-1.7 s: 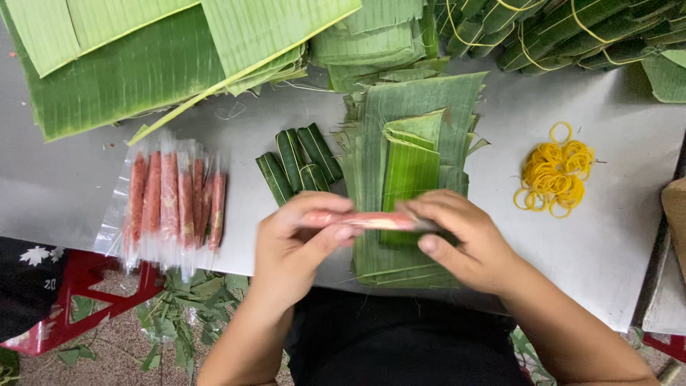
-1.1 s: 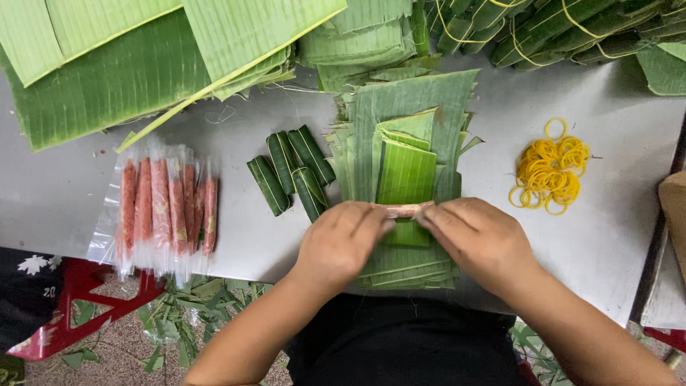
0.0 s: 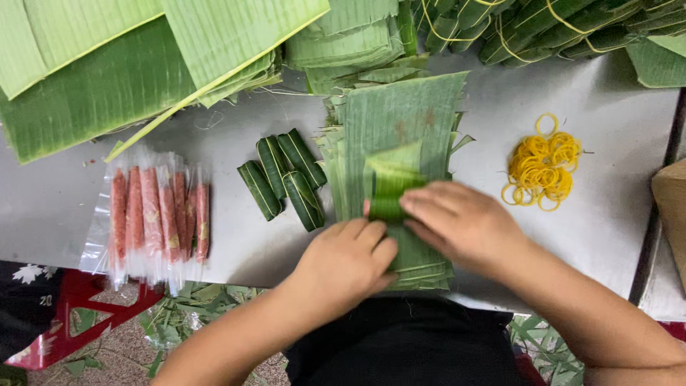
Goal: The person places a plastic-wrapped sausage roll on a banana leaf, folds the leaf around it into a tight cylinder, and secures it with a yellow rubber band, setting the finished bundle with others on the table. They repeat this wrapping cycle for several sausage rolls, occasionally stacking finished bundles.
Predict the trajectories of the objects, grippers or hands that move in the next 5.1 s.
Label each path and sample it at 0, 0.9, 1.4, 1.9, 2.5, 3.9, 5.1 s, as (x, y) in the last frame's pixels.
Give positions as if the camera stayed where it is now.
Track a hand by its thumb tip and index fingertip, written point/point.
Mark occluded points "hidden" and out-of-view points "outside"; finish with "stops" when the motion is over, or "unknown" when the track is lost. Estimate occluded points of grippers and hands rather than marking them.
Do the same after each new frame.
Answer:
dark banana leaf wrapper: (402, 134) (397, 147) (398, 152) (390, 134) (382, 197) (410, 281) (436, 267)
left hand: (389, 281)/(385, 252) (393, 220)/(389, 202) (394, 186)/(382, 170) (384, 156)/(380, 118) (405, 207)/(399, 170) (398, 284)/(423, 222) (428, 295)/(434, 231)
right hand: (408, 226)/(403, 202) (409, 223)/(409, 197) (400, 188)/(400, 162) (415, 162)/(397, 128) (421, 179)/(429, 126) (415, 290)/(396, 259) (452, 237)/(431, 226)

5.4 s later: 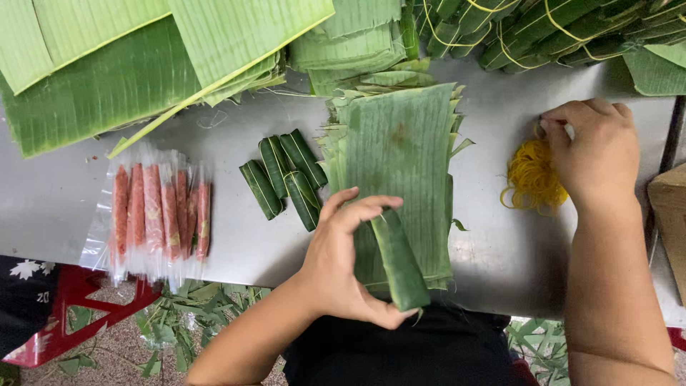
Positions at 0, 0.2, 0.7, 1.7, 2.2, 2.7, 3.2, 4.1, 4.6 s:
dark banana leaf wrapper: (400, 261) (398, 241) (348, 234) (313, 199) (385, 239) (356, 282) (262, 181) stops
yellow rubber band: (543, 123) (471, 168) (388, 216) (371, 233) (377, 243) (381, 288) hidden hidden hidden
pale-backed banana leaf piece: (247, 34) (247, 34) (247, 34) (247, 34) (247, 34) (247, 34) (251, 43) (523, 125) (427, 168)
thin yellow-green leaf rib strip: (211, 87) (211, 87) (211, 87) (211, 87) (211, 87) (211, 87) (212, 92) (184, 343) hidden
left hand: (408, 306)/(371, 211) (405, 304)/(383, 192) (328, 281)/(364, 184) (348, 239)/(299, 154) (408, 277)/(371, 195) (350, 336)/(375, 232) (281, 194)/(247, 154) (221, 311)/(212, 315) (371, 272)/(385, 244)
right hand: (554, 120)/(553, 115) (491, 165)/(495, 160) (403, 223)/(411, 217) (473, 315)/(441, 300) (406, 290)/(371, 251) (397, 246)/(382, 248) (314, 23)/(318, 25) (659, 141)/(611, 84) (450, 240)/(438, 211)

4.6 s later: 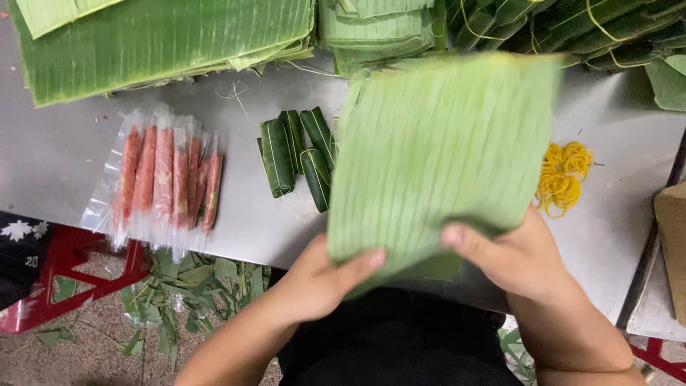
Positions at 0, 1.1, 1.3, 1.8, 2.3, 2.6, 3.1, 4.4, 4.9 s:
pale-backed banana leaf piece: (442, 161) (403, 264) (400, 257) (454, 194) (411, 181) (413, 184) (409, 178) (404, 146) (399, 208)
plastic-wrapped sausage roll: hidden hidden hidden hidden (252, 204) (379, 217) (402, 215) hidden hidden
left hand: (373, 261)/(387, 236) (362, 176)/(407, 188) (412, 223)/(425, 219) (300, 208)/(287, 193) (276, 210)/(264, 191) (355, 209)/(374, 214) (383, 232)/(380, 210) (387, 262)/(389, 230) (382, 264)/(393, 242)
right hand: (455, 236)/(445, 207) (408, 278)/(391, 236) (422, 259)/(443, 205) (496, 215)/(499, 196) (393, 258)/(394, 212) (430, 233)/(429, 245) (411, 242)/(422, 219) (421, 177)/(419, 146) (418, 264)/(414, 220)

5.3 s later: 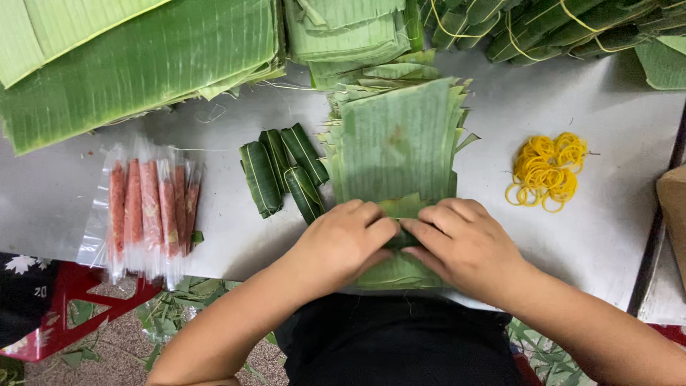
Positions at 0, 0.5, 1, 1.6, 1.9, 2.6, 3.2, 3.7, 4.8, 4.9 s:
dark banana leaf wrapper: (397, 161) (400, 155) (395, 137) (396, 198) (382, 207) (412, 230) (414, 252) (436, 269) (370, 234) (367, 230)
left hand: (387, 256)/(387, 230) (386, 210)/(380, 189) (386, 164)/(380, 136) (403, 218)/(406, 175) (399, 222)/(394, 178) (408, 266)/(407, 200) (408, 311)/(405, 214) (438, 307)/(428, 223) (357, 288)/(371, 178) (346, 283)/(370, 177)
right hand: (412, 251)/(409, 221) (411, 210)/(405, 181) (412, 169)/(403, 144) (425, 190)/(415, 145) (402, 248)/(390, 206) (413, 278)/(400, 235) (429, 241)/(425, 200) (451, 225)/(428, 228) (403, 232)/(405, 221) (399, 232)/(399, 219)

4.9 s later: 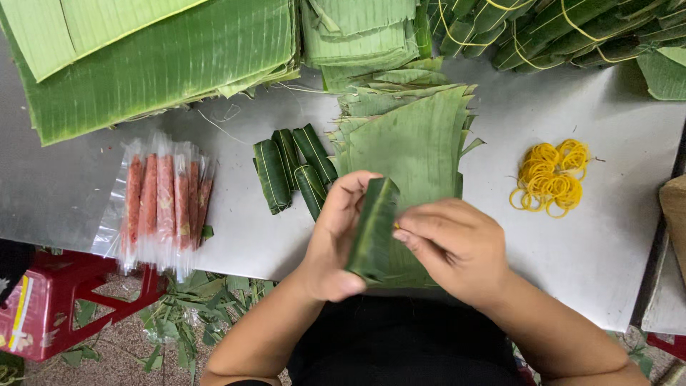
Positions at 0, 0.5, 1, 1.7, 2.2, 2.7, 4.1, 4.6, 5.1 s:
dark banana leaf wrapper: (373, 228) (381, 213) (385, 220) (409, 247) (299, 186) (291, 182) stops
yellow rubber band: (397, 225) (395, 249) (396, 217) (431, 263) hidden hidden hidden hidden hidden
large pale banana leaf: (83, 27) (83, 27) (83, 27) (83, 27) (83, 27) (112, 14) (279, 43) (282, 37) (282, 37)
folded bright green banana leaf: hidden hidden hidden hidden hidden hidden (93, 298) (385, 258) (411, 261)
left hand: (351, 280)/(377, 179) (389, 269)/(365, 160) (409, 252)/(353, 176) (413, 304)/(415, 199) (316, 233)/(307, 163) (151, 176)/(211, 147) (169, 298)/(172, 269) (367, 200)/(392, 197) (395, 276)/(388, 267)
right hand: (404, 234)/(405, 221) (412, 283)/(420, 283) (495, 228)/(436, 206) (438, 239)/(403, 209) (309, 95)/(312, 90) (241, 30)/(225, 10) (314, 133)/(293, 66) (402, 256)/(388, 215) (430, 252)/(421, 231)

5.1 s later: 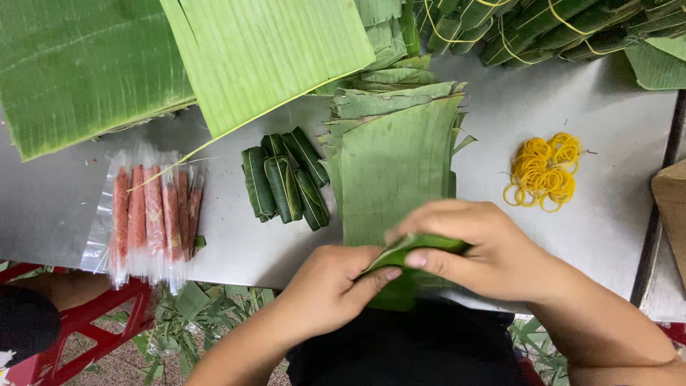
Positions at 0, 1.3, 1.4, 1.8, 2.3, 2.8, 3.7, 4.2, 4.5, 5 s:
folded bright green banana leaf: (407, 261) (392, 205) (392, 205) (392, 205) (398, 203) (394, 192) (388, 205) (390, 193) (393, 179) hidden
plastic-wrapped sausage roll: hidden (368, 231) (365, 234) (387, 241) (400, 230) hidden hidden hidden hidden hidden
gray-green banana leaf wrapper: (397, 177) (397, 177) (397, 177) (397, 177) (397, 177) (397, 177) (395, 156) (397, 160) (397, 160) (389, 151)
left hand: (393, 277)/(386, 268) (345, 236)/(351, 218) (347, 236)/(356, 230) (355, 237)/(336, 252) (389, 256)/(393, 229) (383, 222)/(377, 204) (378, 243)/(376, 231) (380, 237)/(376, 216) (382, 217)/(379, 197) (379, 178)/(380, 141)
right hand: (426, 251)/(417, 231) (402, 249)/(398, 229) (408, 248)/(407, 242) (417, 244)/(423, 250) (420, 256)/(412, 229) (420, 227)/(404, 205) (410, 250)/(401, 225) (399, 235)/(400, 211) (402, 220)/(401, 191) (403, 178)/(400, 142)

